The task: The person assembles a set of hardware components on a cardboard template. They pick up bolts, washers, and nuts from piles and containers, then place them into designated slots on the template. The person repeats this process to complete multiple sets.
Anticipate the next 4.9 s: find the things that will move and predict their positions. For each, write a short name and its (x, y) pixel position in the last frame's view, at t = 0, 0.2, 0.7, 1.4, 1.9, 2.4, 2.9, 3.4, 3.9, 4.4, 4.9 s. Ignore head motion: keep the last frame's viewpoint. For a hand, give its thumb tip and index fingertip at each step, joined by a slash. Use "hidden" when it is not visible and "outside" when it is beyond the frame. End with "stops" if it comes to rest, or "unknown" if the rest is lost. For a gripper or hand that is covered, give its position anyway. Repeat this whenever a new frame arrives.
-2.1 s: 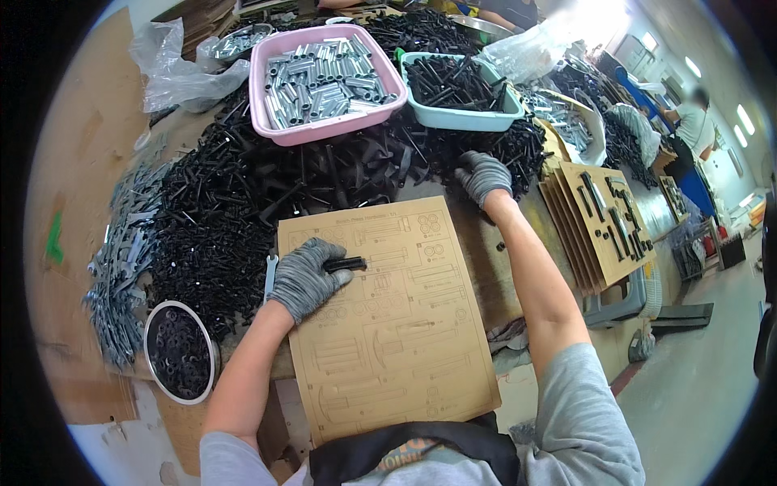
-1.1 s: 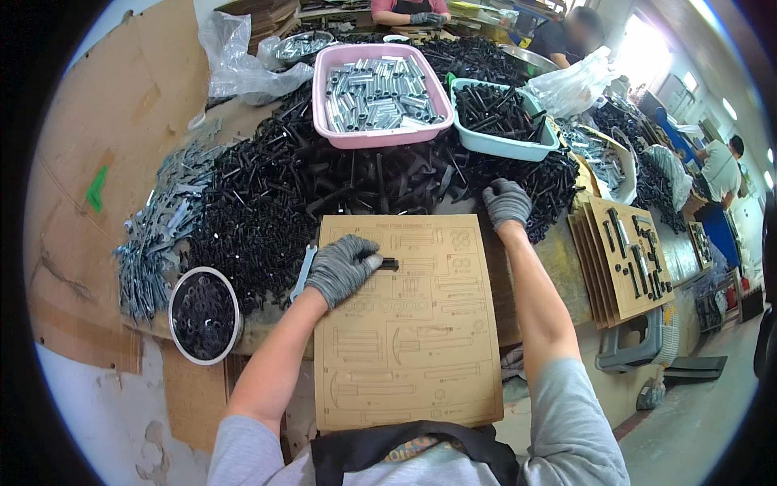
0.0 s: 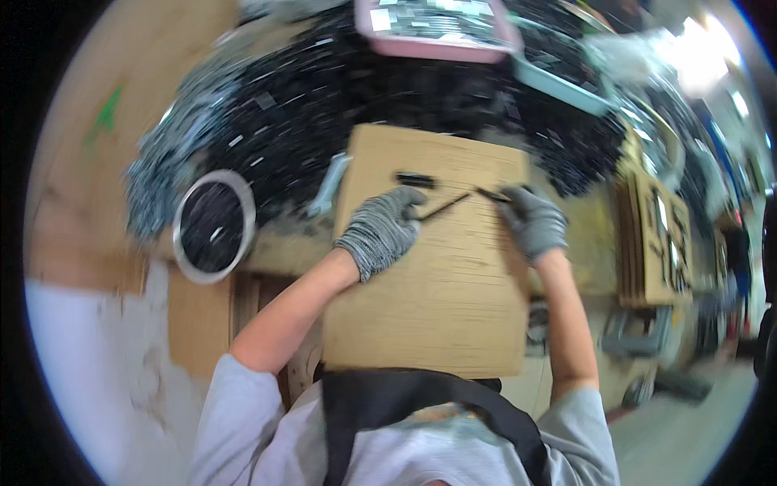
long black bolt: (442, 208) (304, 327) hidden hidden hidden hidden hidden hidden hidden hidden hidden
black bolt: (493, 196) (511, 200) (496, 202) (496, 202) (489, 198) (474, 193) (465, 193) (468, 187) stops
black bolt: hidden hidden hidden (408, 278) (480, 221) (473, 196) (463, 196) stops
bunch of small black screws: hidden hidden hidden hidden hidden hidden hidden hidden (272, 132) (443, 217) (457, 251)
left hand: (421, 229)/(423, 209) (288, 342)/(311, 325) (250, 243)/(253, 242) (408, 287)/(406, 277) (460, 235)/(463, 228) (424, 198)/(423, 178) (429, 195)/(427, 177) (297, 167)/(300, 141) (280, 130)/(276, 126) (442, 220)/(439, 206) (418, 224)/(402, 210)
right hand: (508, 206)/(508, 194) (535, 204)/(538, 188) (560, 177)/(558, 174) (537, 164)/(543, 154) (503, 201)/(498, 192) (476, 201)/(477, 188) (468, 204)/(467, 184) (499, 194)/(499, 179) (531, 212)/(531, 205) (488, 218)/(486, 210) (482, 230)/(482, 221)

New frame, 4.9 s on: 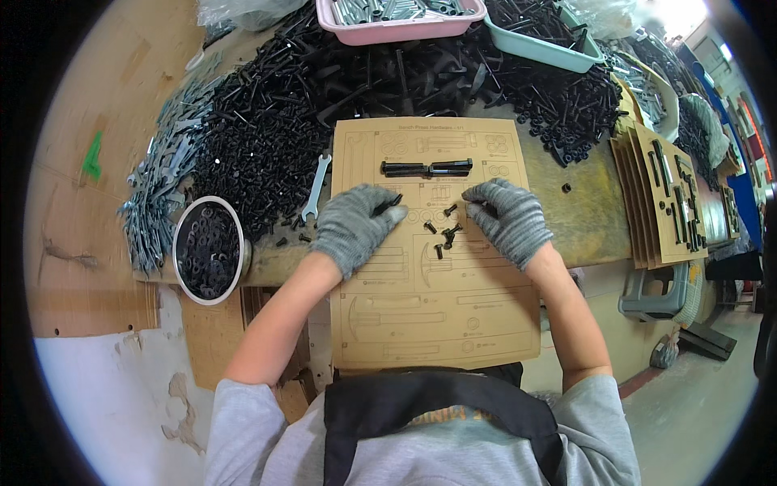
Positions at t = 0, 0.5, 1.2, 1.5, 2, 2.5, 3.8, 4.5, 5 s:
bunch of small black screws: (444, 232) (444, 232) (444, 232) (444, 232) (444, 232) (444, 232) (437, 226) (394, 199) (394, 199)
cluster of small black screws: (388, 204) (444, 199) (449, 191) (449, 192) (449, 192) (444, 193) stops
left hand: (403, 211)/(387, 199) (444, 207)/(425, 197) (442, 199)/(433, 194) (430, 210)/(428, 200) (425, 202)/(416, 196) (444, 207)/(436, 179) (421, 240)/(403, 231) (331, 211)/(325, 200) (312, 230)/(309, 224)
right hand: (473, 207)/(472, 198) (459, 188)/(462, 186) (459, 183)/(461, 180) (464, 192)/(465, 184) (463, 184)/(458, 177) (462, 192)/(461, 184) (459, 223)/(465, 219) (449, 223)/(450, 215) (452, 233)/(456, 229)

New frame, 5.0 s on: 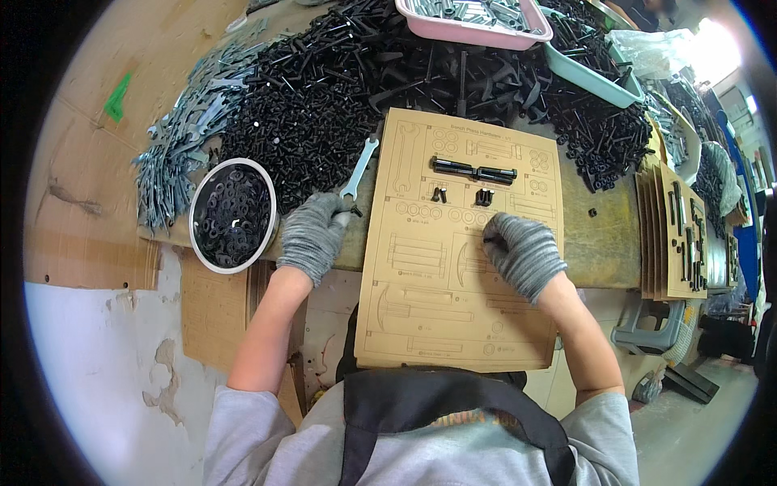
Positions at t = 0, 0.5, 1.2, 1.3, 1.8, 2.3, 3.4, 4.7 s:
silver wrench: (359, 169) (359, 169) (359, 169) (359, 169) (359, 169) (359, 169) hidden (389, 132)
left hand: (346, 213)/(344, 206) (418, 199)/(412, 185) (435, 201)/(435, 180) (433, 200)/(433, 180) (427, 201)/(416, 184) (435, 201)/(424, 193) (198, 153)/(203, 148) (364, 175)/(388, 142)
right hand: (489, 238)/(493, 235) (434, 183)/(439, 178) (451, 184)/(455, 184) (451, 184)/(454, 185) (453, 198)/(457, 194) (447, 199)/(454, 197) (362, 177)/(359, 178) (385, 115)/(385, 97)

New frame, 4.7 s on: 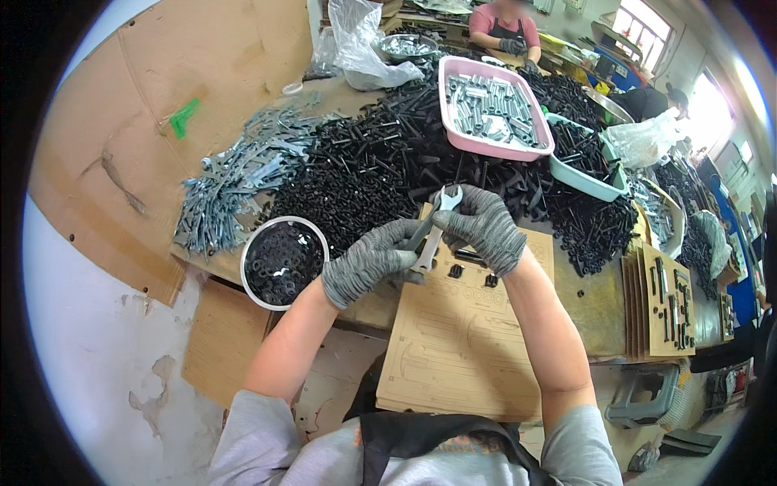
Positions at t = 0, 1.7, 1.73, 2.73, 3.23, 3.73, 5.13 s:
silver wrench: (437, 228) (433, 249) (434, 247) (441, 247) stops
black hex bolt: hidden hidden hidden hidden (540, 288) (548, 302) (537, 294)
left hand: (419, 256)/(433, 235) (437, 273)/(420, 264) (437, 273)/(420, 264) (368, 167)/(360, 162) (544, 249)/(538, 247) (527, 292)/(522, 279) (375, 169)/(372, 162)
right hand: (434, 215)/(433, 202) (441, 228)/(439, 221) (441, 229)/(440, 221) (440, 172)/(447, 169) (536, 294)/(534, 283) (543, 310)/(550, 299) (578, 310)/(577, 308)

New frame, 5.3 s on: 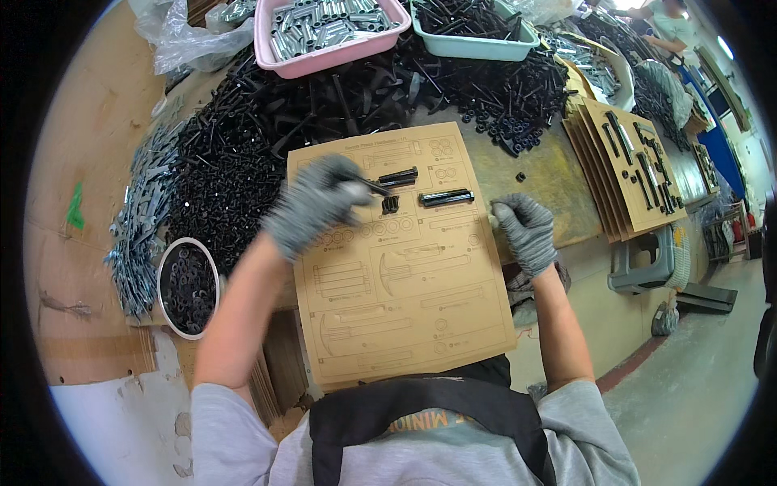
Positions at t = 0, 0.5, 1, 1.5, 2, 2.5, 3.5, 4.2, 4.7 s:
slim black bolt: (374, 187) (449, 225) (452, 221) stops
long black hex bolt: hidden hidden hidden hidden hidden (191, 182) (385, 360) stops
left hand: (358, 188)/(357, 175) (433, 236)/(427, 216) (428, 227)/(423, 213) (207, 153)/(199, 151) (211, 153)/(204, 145) (194, 179)/(191, 173) (351, 362)/(337, 331) (286, 252)/(282, 249) (283, 253)/(278, 246)
right hand: (497, 208)/(496, 205) (470, 225)/(471, 213) (484, 221)/(484, 206) (510, 210)/(509, 204) (513, 203)/(510, 199) (519, 202)/(513, 198) (411, 344)/(400, 312) (310, 39)/(332, 19) (445, 251)/(449, 241)

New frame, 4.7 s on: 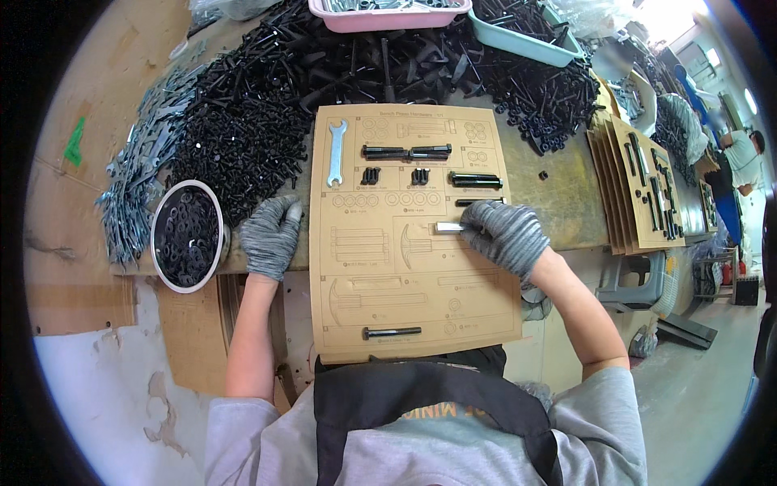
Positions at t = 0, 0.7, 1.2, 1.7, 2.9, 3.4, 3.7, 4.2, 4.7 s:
long black T-handle bolt: hidden hidden hidden (431, 62) (370, 302) (388, 302) stops
short black T-handle bolt: hidden hidden (523, 91) (564, 200) (451, 268) (448, 259) (439, 248) stops
left hand: (296, 206)/(291, 200) (318, 155)/(314, 147) (443, 87)/(430, 75) (434, 70)/(419, 62) (328, 307)/(324, 278) (392, 277)/(386, 244) (408, 268)/(398, 235) (196, 235)/(187, 222) (219, 179)/(221, 175)
right hand: (467, 231)/(472, 221) (471, 95)/(483, 88) (536, 82)/(529, 90) (573, 198)/(576, 192) (427, 311)/(415, 296) (480, 272)/(475, 257) (477, 255)/(474, 240) (461, 229)/(458, 221) (468, 198)/(465, 190)

